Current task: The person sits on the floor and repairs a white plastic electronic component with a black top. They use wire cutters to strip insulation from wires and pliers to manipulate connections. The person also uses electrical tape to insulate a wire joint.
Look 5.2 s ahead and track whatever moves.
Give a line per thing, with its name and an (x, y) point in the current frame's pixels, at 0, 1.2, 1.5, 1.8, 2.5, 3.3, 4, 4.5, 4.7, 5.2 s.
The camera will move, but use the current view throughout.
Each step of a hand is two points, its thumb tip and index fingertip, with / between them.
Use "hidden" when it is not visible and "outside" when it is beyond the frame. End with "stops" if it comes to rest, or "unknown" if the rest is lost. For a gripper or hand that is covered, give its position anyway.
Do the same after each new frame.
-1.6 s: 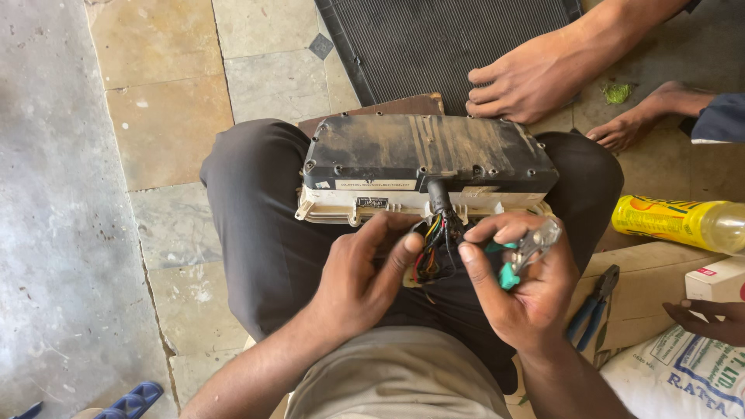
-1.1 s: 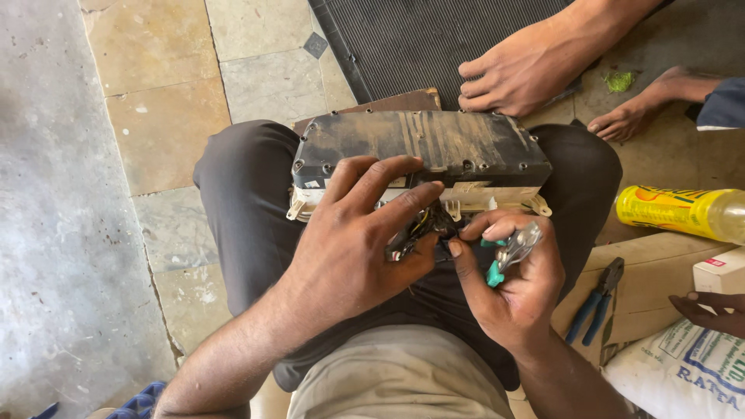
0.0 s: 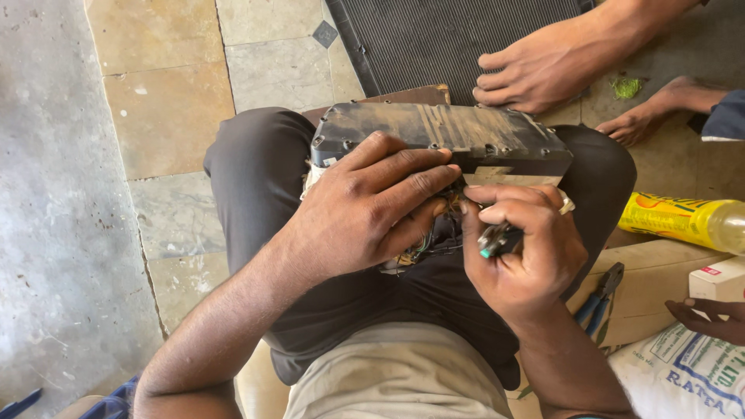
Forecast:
teal-handled wire cutters: (498, 240) (540, 76) (505, 76) (497, 77) (532, 77) (525, 106) (513, 129) (531, 107) (535, 116) (586, 117)
left hand: (438, 210)/(455, 164) (430, 109)/(437, 90) (429, 112)/(439, 87) (427, 130)/(439, 94) (423, 140)/(446, 102) (422, 146)/(445, 106) (428, 147)/(448, 111) (426, 147)/(449, 110) (428, 146)/(449, 108) (421, 149)/(446, 114)
right hand: (462, 199)/(491, 206) (492, 104)/(501, 75) (461, 118)/(480, 88) (464, 115)/(460, 60) (479, 107)/(493, 90) (477, 126)/(508, 95) (470, 141)/(493, 126) (484, 128)/(501, 99) (475, 148)/(497, 111) (519, 128)/(553, 108)

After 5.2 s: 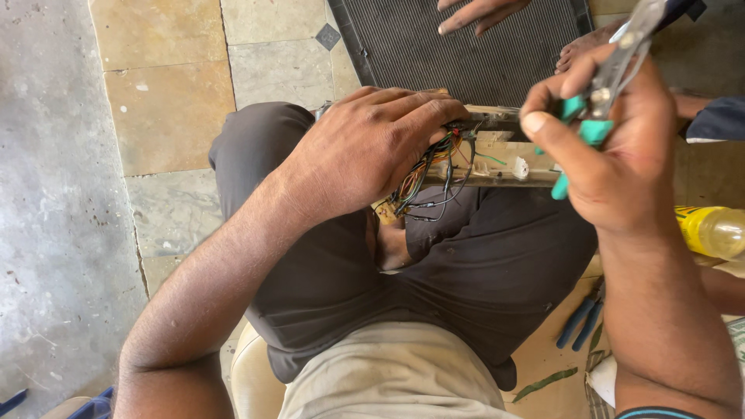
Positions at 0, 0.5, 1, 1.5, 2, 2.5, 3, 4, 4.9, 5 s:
white plastic electronic unit with black top and wire harness: (448, 145) (444, 131) (445, 127) (444, 125) (457, 119) (464, 113) (471, 102) (475, 99) (469, 98) (467, 96)
teal-handled wire cutters: (596, 105) (526, 209) (509, 225) (507, 214) (522, 196) (527, 178) (530, 145) (521, 102) stops
left hand: (431, 137)/(456, 103) (426, 194)/(451, 152) (419, 202)/(424, 187) (466, 210)/(430, 184) (443, 197)/(430, 171) (442, 183)/(434, 161) (460, 168)/(463, 128) (453, 133)/(468, 108) (463, 146)/(475, 107) (455, 143)/(466, 111)
right hand: (530, 116)/(564, 96) (475, 210)/(509, 186) (453, 221)/(492, 208) (458, 211)/(491, 198) (475, 174)/(513, 169) (479, 173)/(513, 156) (492, 143)/(519, 132) (485, 114)/(512, 89) (488, 119)/(510, 97) (488, 124)/(510, 103)

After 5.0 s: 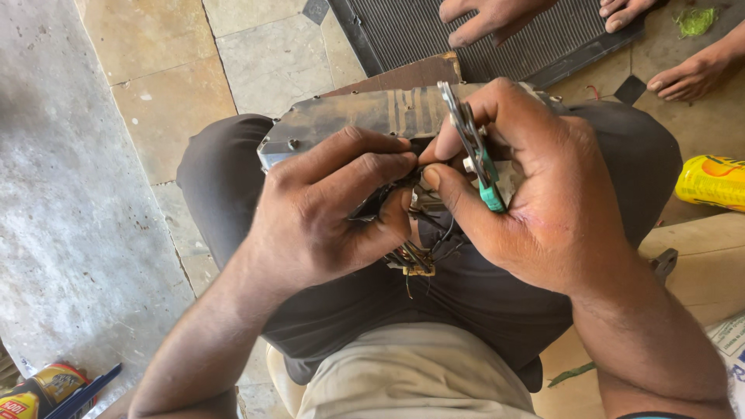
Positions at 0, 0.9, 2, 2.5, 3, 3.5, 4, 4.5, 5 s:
white plastic electronic unit with black top and wire harness: (407, 142) (419, 148) (406, 157) (401, 157) (397, 159) (401, 184) (387, 217) (379, 230) (389, 214)
teal-handled wire cutters: (477, 151) (459, 198) (479, 154) (484, 149) (488, 153) (462, 308) (466, 230) (438, 197) (435, 248)
left hand: (403, 195)/(407, 161) (397, 188)/(403, 167) (397, 198)/(403, 165) (397, 199)/(406, 161) (403, 221)/(387, 169) (387, 268)/(386, 224) (369, 237)/(394, 202) (360, 240)/(377, 197) (360, 236)/(380, 208)
right hand: (437, 175)/(457, 152) (424, 204)/(452, 167) (427, 173)/(453, 150) (427, 170)/(456, 146) (427, 171)/(456, 146) (408, 263)/(426, 245) (414, 229)/(430, 215) (400, 217)/(413, 201) (403, 233)/(415, 210)

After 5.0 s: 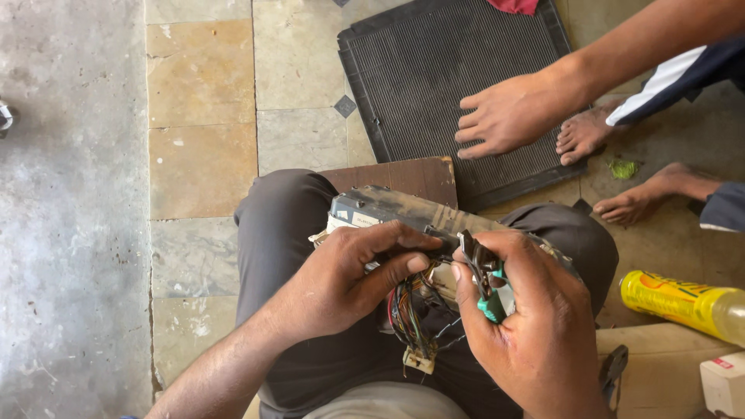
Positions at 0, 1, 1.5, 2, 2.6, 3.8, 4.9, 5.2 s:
white plastic electronic unit with black top and wire harness: (448, 250) (421, 243) (415, 243) (405, 244) (415, 243) (427, 234) stops
teal-handled wire cutters: (487, 279) (469, 274) (460, 279) (455, 272) (468, 233) (476, 259) (502, 303) (505, 295)
left hand: (424, 265)/(434, 247) (406, 253)/(423, 242) (405, 248)/(425, 239) (391, 241)/(426, 234) (406, 241)/(425, 236) (436, 251)/(440, 231) (452, 265)/(456, 241) (448, 270)/(450, 242)
right hand: (456, 267)/(475, 248) (442, 263)/(460, 244) (430, 261)/(441, 244) (425, 250)/(442, 245) (443, 246)/(453, 218) (449, 247)/(466, 234) (465, 268)/(500, 274) (464, 268)/(495, 267)

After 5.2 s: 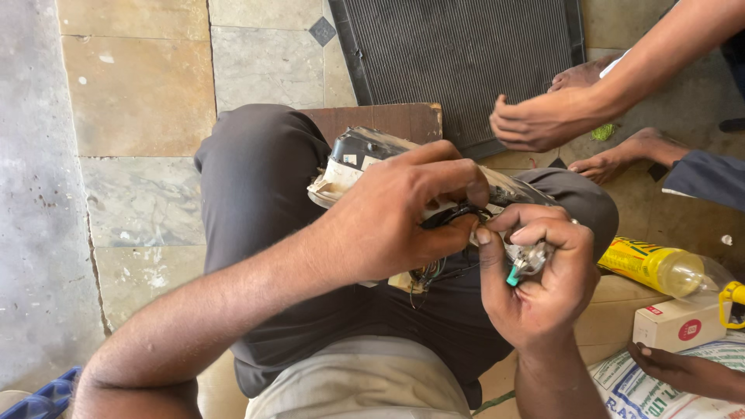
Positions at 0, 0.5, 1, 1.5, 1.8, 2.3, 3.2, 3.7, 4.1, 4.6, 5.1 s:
white plastic electronic unit with black top and wire harness: (440, 196) (442, 197) (446, 192) (445, 201) (445, 200) (427, 194) (440, 186) (443, 185) (444, 179) (437, 178) (436, 178)
teal-handled wire cutters: (527, 261) (532, 250) (516, 231) (671, 282) (611, 286) (550, 262) (530, 238) (581, 218) (639, 209) (476, 327) (456, 314)
left hand: (469, 233)/(474, 203) (468, 241)/(484, 216) (460, 220)/(461, 169) (448, 256)/(431, 212) (453, 275)/(433, 243) (435, 276)/(417, 255) (445, 263)/(421, 242) (438, 268)/(428, 246) (468, 266)/(455, 244) (448, 254)/(435, 244) (438, 260)/(430, 241)
right hand: (479, 230)/(521, 231) (486, 227)/(524, 219) (473, 214)/(516, 203) (622, 290)/(664, 249) (553, 279)/(599, 256) (502, 240)/(544, 226) (490, 223)/(531, 208) (537, 200)/(578, 190) (615, 214)/(657, 176) (488, 382)/(444, 309) (467, 347)/(424, 301)

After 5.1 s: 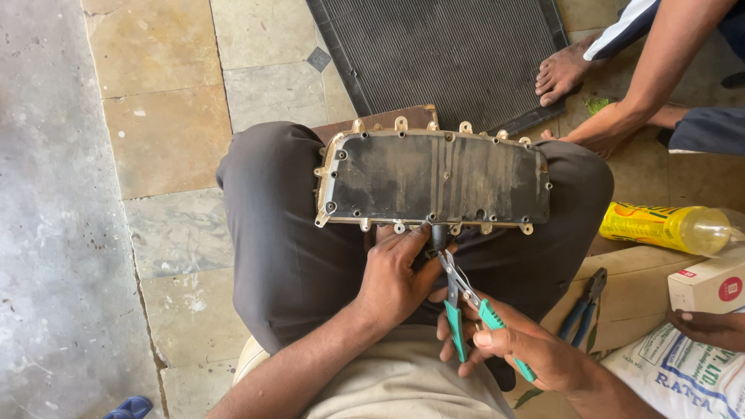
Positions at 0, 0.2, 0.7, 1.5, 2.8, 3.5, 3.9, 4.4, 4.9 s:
teal-handled wire cutters: (471, 307) (472, 303) (487, 300) (506, 307) (475, 298) (478, 296) (484, 296) (482, 294) (495, 293)
right hand: (483, 338)/(440, 297) (484, 330)/(441, 296) (500, 313)/(456, 295) (525, 344)/(469, 298) (498, 319)/(437, 292) (492, 310)/(448, 280) (495, 306)/(453, 279) (502, 299)/(449, 281) (510, 296)/(465, 285)

